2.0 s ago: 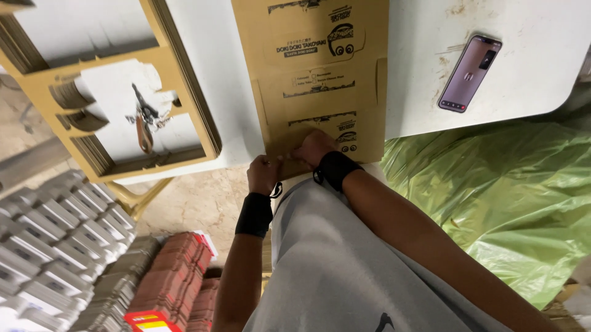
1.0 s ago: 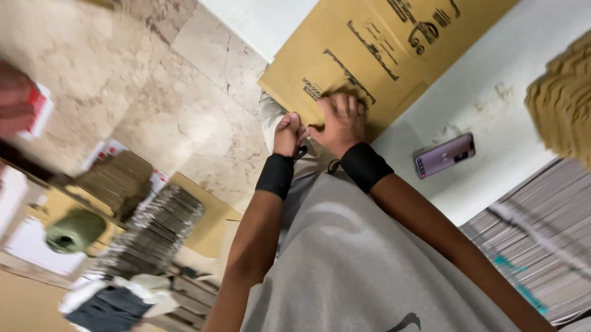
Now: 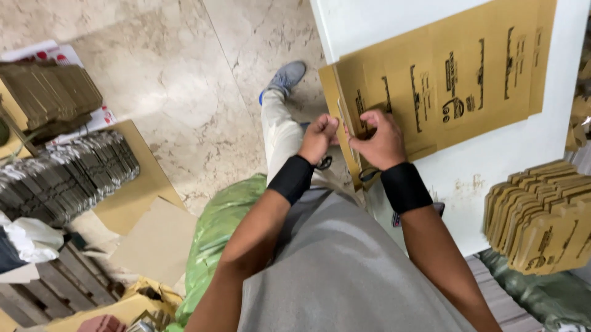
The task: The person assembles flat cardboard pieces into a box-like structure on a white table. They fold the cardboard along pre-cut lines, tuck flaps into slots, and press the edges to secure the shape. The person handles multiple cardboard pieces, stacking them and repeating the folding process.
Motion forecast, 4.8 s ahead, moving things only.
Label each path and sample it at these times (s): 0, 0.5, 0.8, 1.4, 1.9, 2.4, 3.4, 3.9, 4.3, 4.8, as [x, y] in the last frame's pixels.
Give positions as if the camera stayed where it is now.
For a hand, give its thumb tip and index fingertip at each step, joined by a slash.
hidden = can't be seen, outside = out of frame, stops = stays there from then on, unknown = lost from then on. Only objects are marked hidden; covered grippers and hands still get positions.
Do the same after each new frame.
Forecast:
printed brown die-cut cardboard sheets: [439, 88] [443, 89] [434, 94] [436, 86] [426, 91] [436, 91] [448, 92] [461, 87] [445, 89] [431, 91]
left hand: [335, 119]/[338, 126] [349, 116]/[336, 117] [335, 118]/[327, 116] [321, 128]/[323, 135] [340, 118]/[329, 115] [335, 118]/[320, 120] [345, 86]/[323, 59] [361, 78]/[345, 51] [356, 77]/[346, 65] [358, 81]/[345, 55]
right hand: [348, 139]/[363, 119] [361, 131]/[364, 121] [428, 121]/[441, 115] [509, 72]/[532, 65] [444, 99]/[455, 97] [357, 120]/[367, 137] [362, 114]/[364, 131] [364, 118]/[364, 132] [350, 113]/[352, 118] [337, 96]/[339, 104]

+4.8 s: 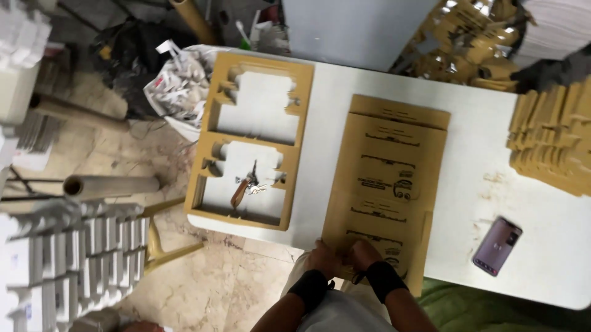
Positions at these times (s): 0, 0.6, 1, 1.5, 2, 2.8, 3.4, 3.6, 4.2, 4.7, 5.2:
left hand: [342, 255]/[322, 247] [336, 259]/[319, 254] [339, 258]/[324, 250] [341, 257]/[328, 248] [345, 253]/[331, 245] [347, 259]/[326, 243] [390, 268]/[432, 248] [384, 257]/[421, 240] [401, 276]/[420, 242] [398, 276]/[419, 243] [393, 275]/[418, 243]
right hand: [346, 262]/[352, 265] [351, 252]/[353, 254] [346, 254]/[352, 259] [349, 254]/[353, 260] [349, 253]/[353, 259] [421, 278]/[418, 290] [409, 284]/[400, 285] [425, 283]/[410, 287] [423, 273]/[401, 270] [430, 272]/[407, 264] [421, 272]/[395, 270]

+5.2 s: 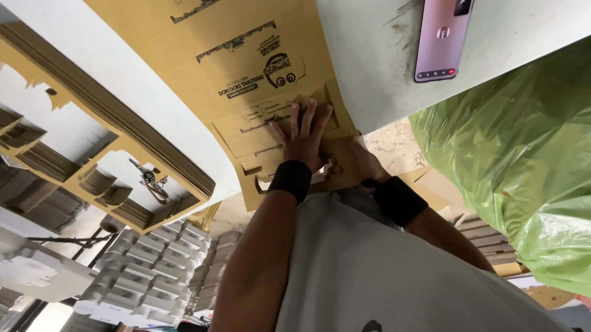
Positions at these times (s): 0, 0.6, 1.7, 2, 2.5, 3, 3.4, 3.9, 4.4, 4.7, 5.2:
printed brown die-cut cardboard sheets: [261, 100] [264, 99] [260, 95] [260, 93] [263, 93] [261, 92] [259, 93] [262, 95] [259, 90] [268, 78] [258, 97]
left hand: [325, 158]/[328, 108] [316, 158]/[333, 111] [330, 152]/[296, 95] [333, 144]/[296, 93] [325, 138]/[296, 93] [325, 141]/[299, 93] [324, 140]/[298, 91] [324, 145]/[299, 92] [316, 144]/[293, 99] [247, 152]/[232, 142] [237, 149]/[222, 138]
right hand: [353, 132]/[327, 148] [342, 137]/[353, 135] [329, 138]/[347, 141] [333, 144]/[344, 137] [331, 139]/[339, 143] [323, 131]/[333, 138] [335, 117]/[331, 137] [337, 125]/[338, 136] [335, 121]/[335, 128] [343, 109]/[344, 121] [348, 130]/[360, 121]

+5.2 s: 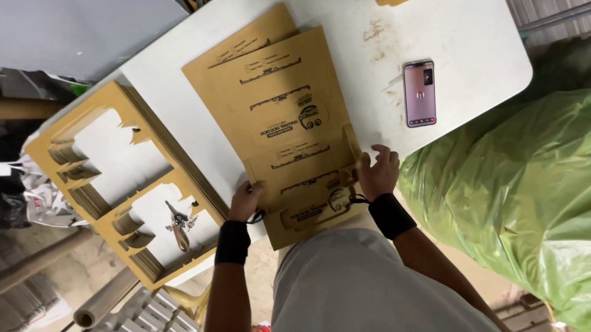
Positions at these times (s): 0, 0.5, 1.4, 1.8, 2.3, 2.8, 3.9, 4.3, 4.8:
left hand: [273, 179]/[254, 181] [260, 184]/[259, 190] [262, 176]/[259, 189] [275, 185]/[270, 196] [267, 192]/[262, 200] [269, 194]/[264, 204] [270, 193]/[261, 202] [272, 196]/[267, 204] [274, 195]/[261, 202]
right hand: [366, 157]/[374, 150] [262, 196]/[279, 200] [254, 186]/[279, 193] [295, 201]/[300, 200] [267, 200]/[287, 209] [258, 198]/[283, 205] [269, 200]/[290, 206] [284, 197]/[293, 206] [286, 200]/[292, 207]

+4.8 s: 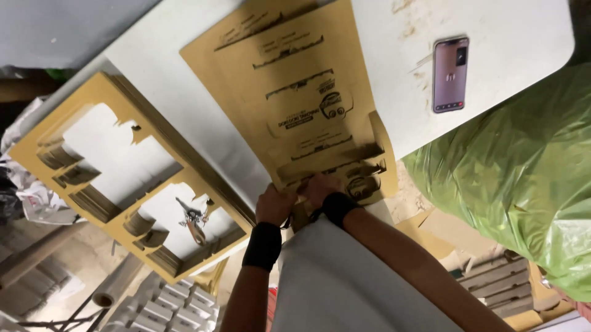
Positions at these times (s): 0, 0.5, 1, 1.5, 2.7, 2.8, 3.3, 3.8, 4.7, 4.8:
left hand: [297, 190]/[281, 196] [291, 194]/[278, 189] [296, 194]/[280, 189] [271, 142]/[258, 146] [279, 150]/[269, 148] [281, 152]/[266, 146] [279, 151]/[260, 144] [277, 152]/[259, 145] [282, 136]/[285, 153] [286, 139]/[289, 152]
right hand: [305, 191]/[311, 196] [298, 194]/[308, 205] [428, 159]/[415, 147] [298, 165]/[308, 176] [279, 152]/[299, 167] [280, 153]/[298, 170] [275, 156]/[295, 169] [284, 156]/[299, 167] [295, 164]/[304, 167] [296, 166]/[305, 169]

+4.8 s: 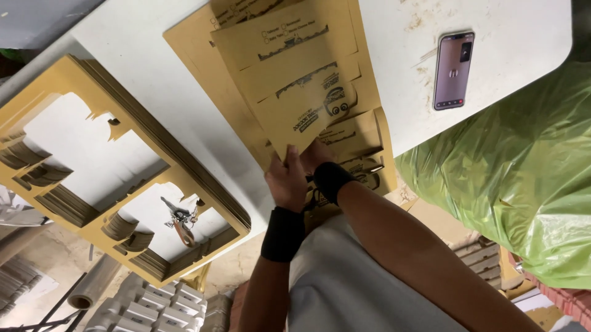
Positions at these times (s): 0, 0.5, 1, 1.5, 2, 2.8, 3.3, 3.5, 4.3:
left hand: [289, 143]/[291, 156] [279, 153]/[279, 156] [284, 158]/[253, 147] [352, 150]/[328, 112] [373, 130]/[321, 105] [384, 130]/[319, 107] [370, 179]/[346, 149] [353, 221]/[350, 198] [351, 223]/[352, 209]
right hand: [294, 167]/[304, 171] [291, 163]/[299, 165] [391, 134]/[397, 129] [371, 138]/[381, 129] [362, 117]/[364, 131] [376, 117]/[376, 137] [376, 181]/[378, 175] [381, 187]/[380, 188] [377, 203]/[366, 202]

